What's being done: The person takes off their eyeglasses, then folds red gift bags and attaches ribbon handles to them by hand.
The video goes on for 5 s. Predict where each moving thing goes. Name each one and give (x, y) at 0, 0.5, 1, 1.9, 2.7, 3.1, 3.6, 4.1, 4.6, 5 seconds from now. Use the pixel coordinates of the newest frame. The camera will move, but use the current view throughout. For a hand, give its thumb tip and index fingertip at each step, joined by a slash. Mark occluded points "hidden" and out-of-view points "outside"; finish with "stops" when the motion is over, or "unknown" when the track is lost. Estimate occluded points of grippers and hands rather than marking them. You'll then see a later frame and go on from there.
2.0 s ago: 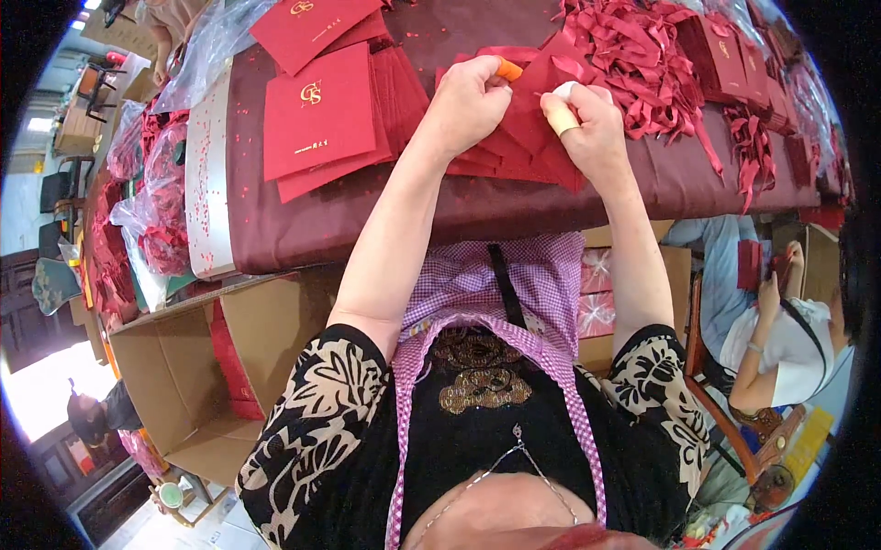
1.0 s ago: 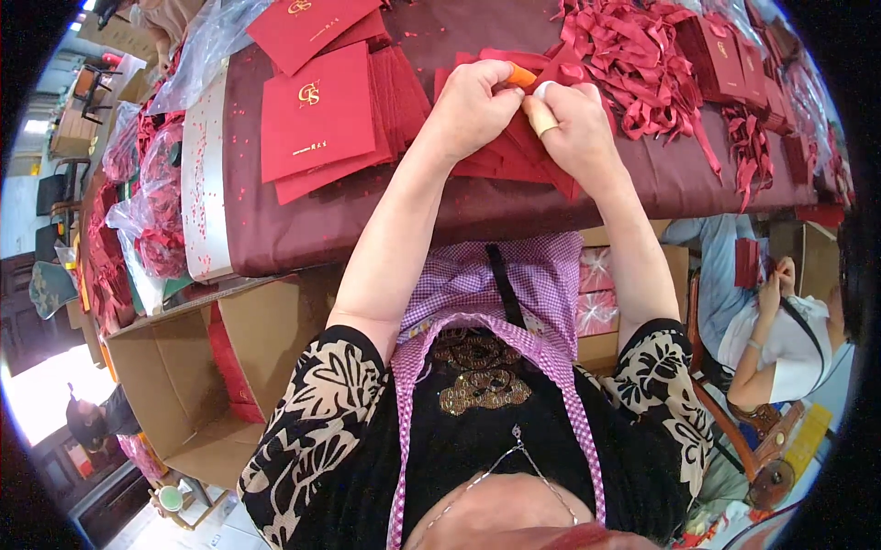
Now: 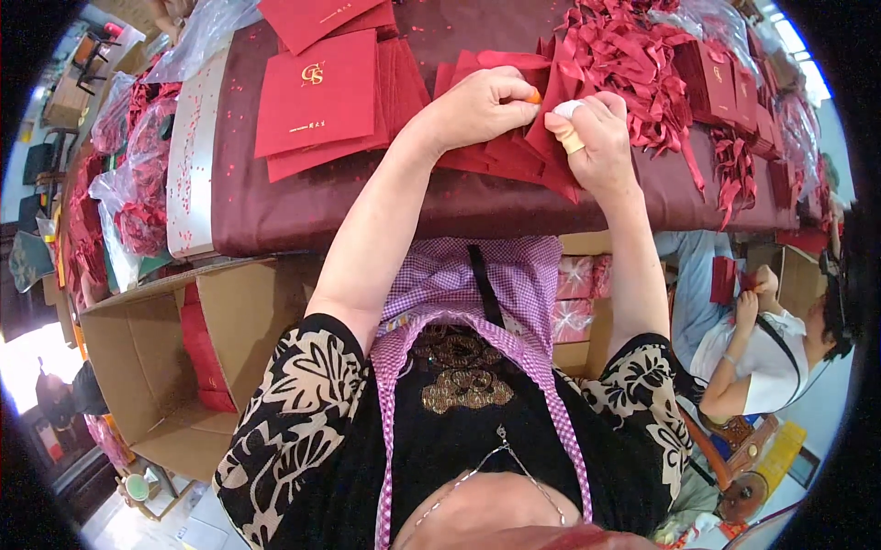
red paper gift bag with gold logo: (555, 126) (563, 153) (579, 176) (593, 173) (512, 137) (504, 131) (515, 133) (521, 133) (536, 144) (534, 150)
red satin ribbon: (551, 85) (538, 77) (528, 85) (541, 71) hidden hidden hidden hidden hidden (467, 83)
red satin ribbon: hidden hidden hidden hidden hidden (601, 134) (600, 125) (604, 131) (577, 121) (545, 109)
left hand: (530, 113)/(530, 109) (535, 111)/(537, 108) (463, 40)/(476, 49) (555, 118)/(564, 96) (472, 101)/(474, 86) (465, 97)/(461, 74) (474, 101)/(474, 77) (482, 104)/(484, 81) (508, 117)/(510, 86) (515, 122)/(519, 96)
right hand: (546, 119)/(562, 120) (563, 106)/(557, 83) (600, 140)/(607, 132) (603, 112)/(586, 92) (629, 128)/(636, 122) (610, 156)/(611, 127) (589, 122)/(602, 119) (604, 133)/(605, 126) (574, 123)/(578, 107) (544, 114)/(547, 105)

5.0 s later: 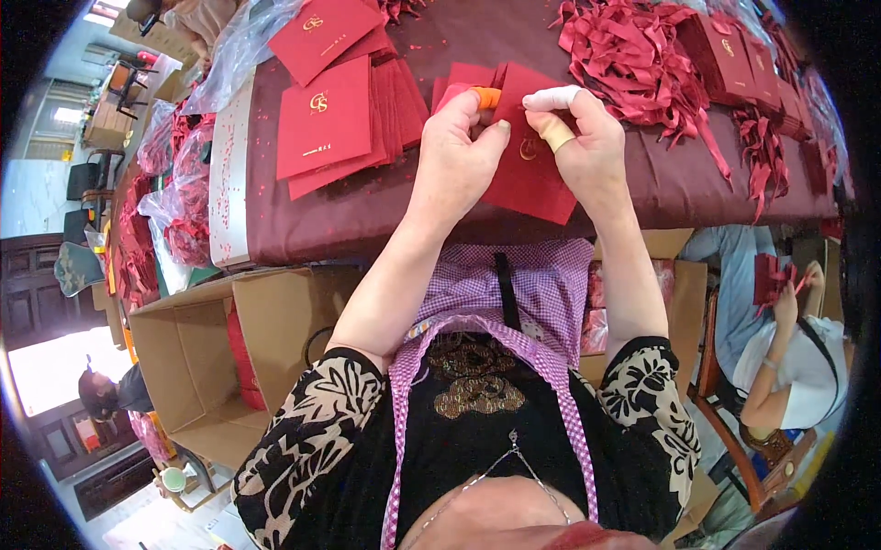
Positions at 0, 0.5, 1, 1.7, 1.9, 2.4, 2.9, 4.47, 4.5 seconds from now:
red paper gift bag with gold logo: (529, 151) (534, 154) (545, 161) (546, 156) (553, 163) (554, 188) (557, 182) (528, 140) (528, 139)
red satin ribbon: (454, 94) (462, 98) (466, 107) (471, 98) (475, 97) (511, 153) hidden (471, 86) (473, 84)
red satin ribbon: (534, 109) (532, 107) (534, 117) (544, 119) (559, 129) (505, 95) (537, 101) (577, 92) (578, 91)
left hand: (506, 125)/(508, 98) (512, 129)/(515, 107) (517, 133)/(521, 109) (527, 122)/(528, 113) (531, 122)/(529, 114) (427, 71)/(434, 62) (501, 131)/(493, 111) (477, 119)/(471, 121) (479, 119)/(472, 121)
right hand: (534, 114)/(535, 104) (538, 113)/(540, 106) (536, 115)/(548, 94) (554, 120)/(562, 95) (562, 104)/(555, 78) (592, 123)/(586, 116) (581, 109)/(573, 102) (660, 120)/(642, 98) (670, 124)/(650, 102)

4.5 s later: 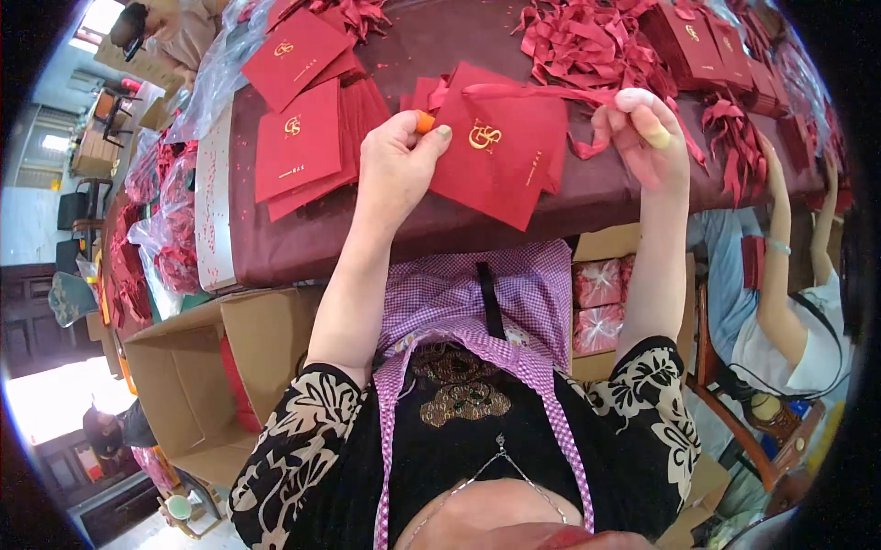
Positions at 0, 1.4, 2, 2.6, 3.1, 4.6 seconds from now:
red paper gift bag with gold logo: (494, 146) (510, 107) (514, 105) (519, 100) (514, 111) (517, 112)
red satin ribbon: (436, 96) (446, 86) stops
red satin ribbon: (540, 92) (499, 99) (506, 93) (513, 90) (510, 87) (508, 98)
left hand: (444, 130)/(439, 133) (463, 130)/(467, 123) (476, 143)/(480, 123) (476, 146)/(478, 127) (474, 140)/(478, 124) (479, 152)/(482, 125)
right hand: (635, 114)/(612, 95) (500, 161)/(507, 156) (502, 147)/(514, 145) (498, 144)/(514, 146) (515, 141)/(531, 140) (502, 154)/(517, 155)

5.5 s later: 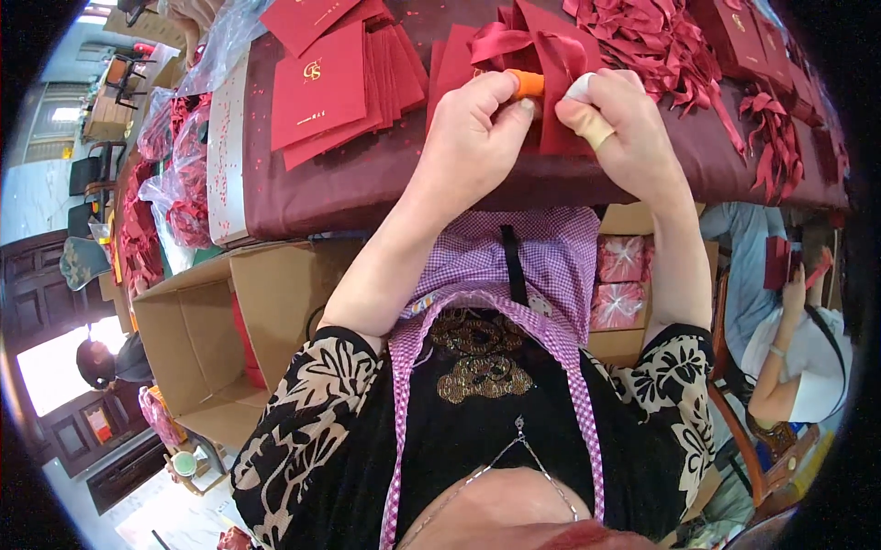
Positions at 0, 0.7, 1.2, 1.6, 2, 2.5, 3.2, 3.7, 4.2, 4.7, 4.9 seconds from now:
red paper gift bag with gold logo: (564, 76) (590, 158) (575, 228) (632, 218) (561, 138) (503, 45) (491, 31) (483, 35) outside outside outside
red satin ribbon: (496, 43) (532, 69) (576, 102) (606, 129) (550, 54) (432, 3) (435, 1) outside hidden hidden hidden
red satin ribbon: (567, 52) (604, 169) (544, 145) (640, 170) (541, 82) (454, 13) (454, 7) (448, 4) outside outside outside
left hand: (531, 110)/(537, 86) (552, 146)/(557, 134) (488, 93)/(499, 82) (493, 75)/(507, 65) (496, 96)/(496, 51) (425, 60)/(423, 29) (438, 57)/(435, 30) (433, 49)/(426, 16) (409, 37)/(440, 24) (432, 82)/(421, 44) (473, 95)/(458, 59)
right hand: (563, 107)/(576, 109) (612, 109)/(597, 72) (626, 225)/(632, 204) (653, 149)/(657, 147) (645, 106)/(637, 67) outside outside outside (645, 40)/outside outside outside

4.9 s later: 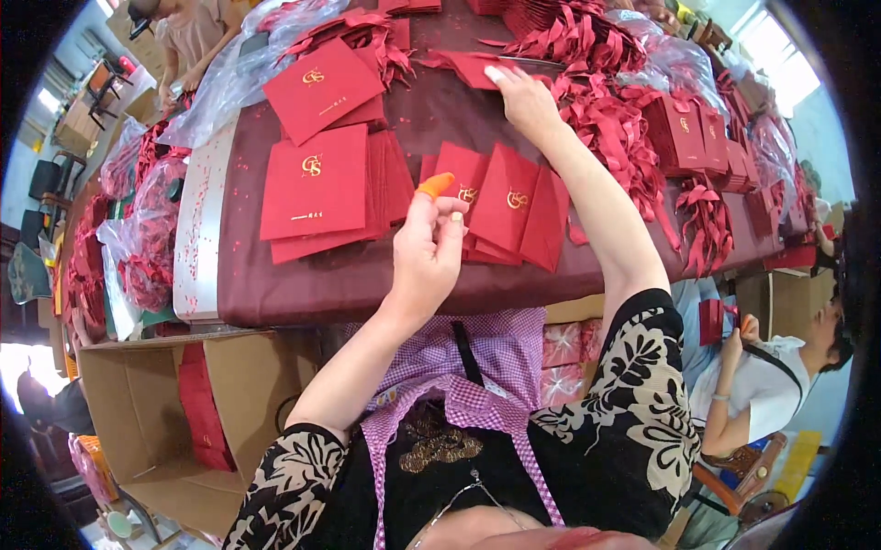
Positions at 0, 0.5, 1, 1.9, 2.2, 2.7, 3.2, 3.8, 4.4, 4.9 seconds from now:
red paper gift bag with gold logo: (475, 69) (523, 21) (496, 83) (522, 110) stops
red paper gift bag with gold logo: (520, 206) (520, 206) (520, 206) (520, 206) (520, 206) (516, 207) (496, 234) (492, 234) (492, 235) (499, 242)
red satin ribbon: (435, 60) (493, 30) (496, 59) (506, 63) (506, 63) hidden hidden hidden hidden hidden
red satin ribbon: hidden hidden hidden hidden (551, 153) (597, 155) (552, 194) (552, 193) (552, 191) (548, 184)
left hand: (456, 216)/(447, 181) (457, 233)/(458, 205) (464, 236)/(468, 210) (504, 199)/(487, 175) (496, 202)/(478, 174) (485, 188)/(469, 168) (472, 210)/(457, 193) (468, 199)/(459, 179) (478, 204)/(477, 183) (479, 207)/(481, 187)
right hand: (506, 86)/(491, 65) (547, 36)/(536, 19) (519, 106)/(498, 87) (564, 138)/(548, 125) (555, 147)/(551, 137) (616, 148)/(616, 132) (506, 229)/(508, 223) (503, 227)/(506, 218) (507, 215)/(510, 207) (502, 197)/(505, 191)

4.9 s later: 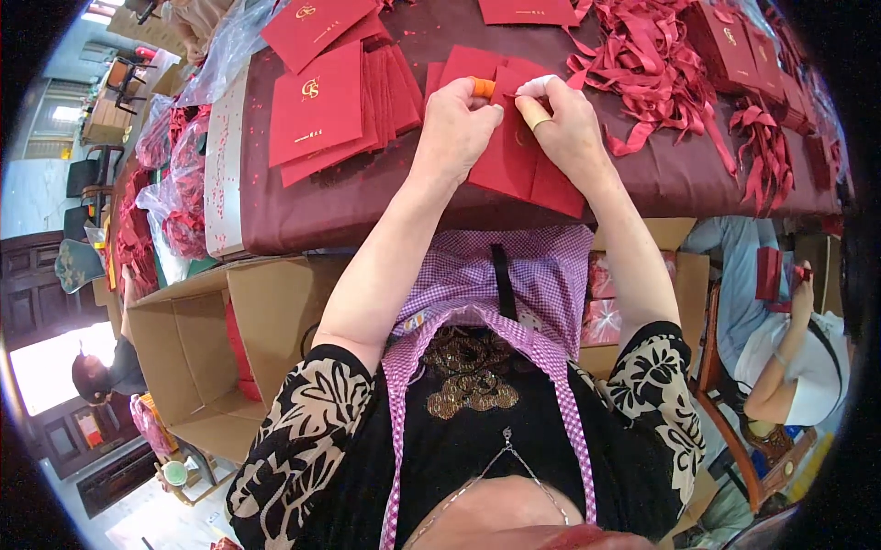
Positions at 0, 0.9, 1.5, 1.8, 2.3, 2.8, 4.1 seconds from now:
red paper gift bag with gold logo: (527, 148) (540, 145) (538, 160) (540, 154) (535, 152) (491, 113) (524, 110)
red satin ribbon: (575, 82) (532, 93) (536, 99) (495, 71) (470, 80) (503, 57) (532, 69)
left hand: (499, 109)/(501, 89) (503, 98)/(507, 83) (502, 96)/(505, 94) (435, 62)/(444, 60) (497, 127)/(473, 124) (429, 102)/(417, 104) (477, 111)/(485, 101)
right hand: (523, 97)/(527, 92) (535, 95)/(538, 87) (531, 80)/(521, 74) (559, 77)/(550, 73) (535, 75)/(527, 72) (567, 67)/(553, 52) (534, 136)/(527, 125)

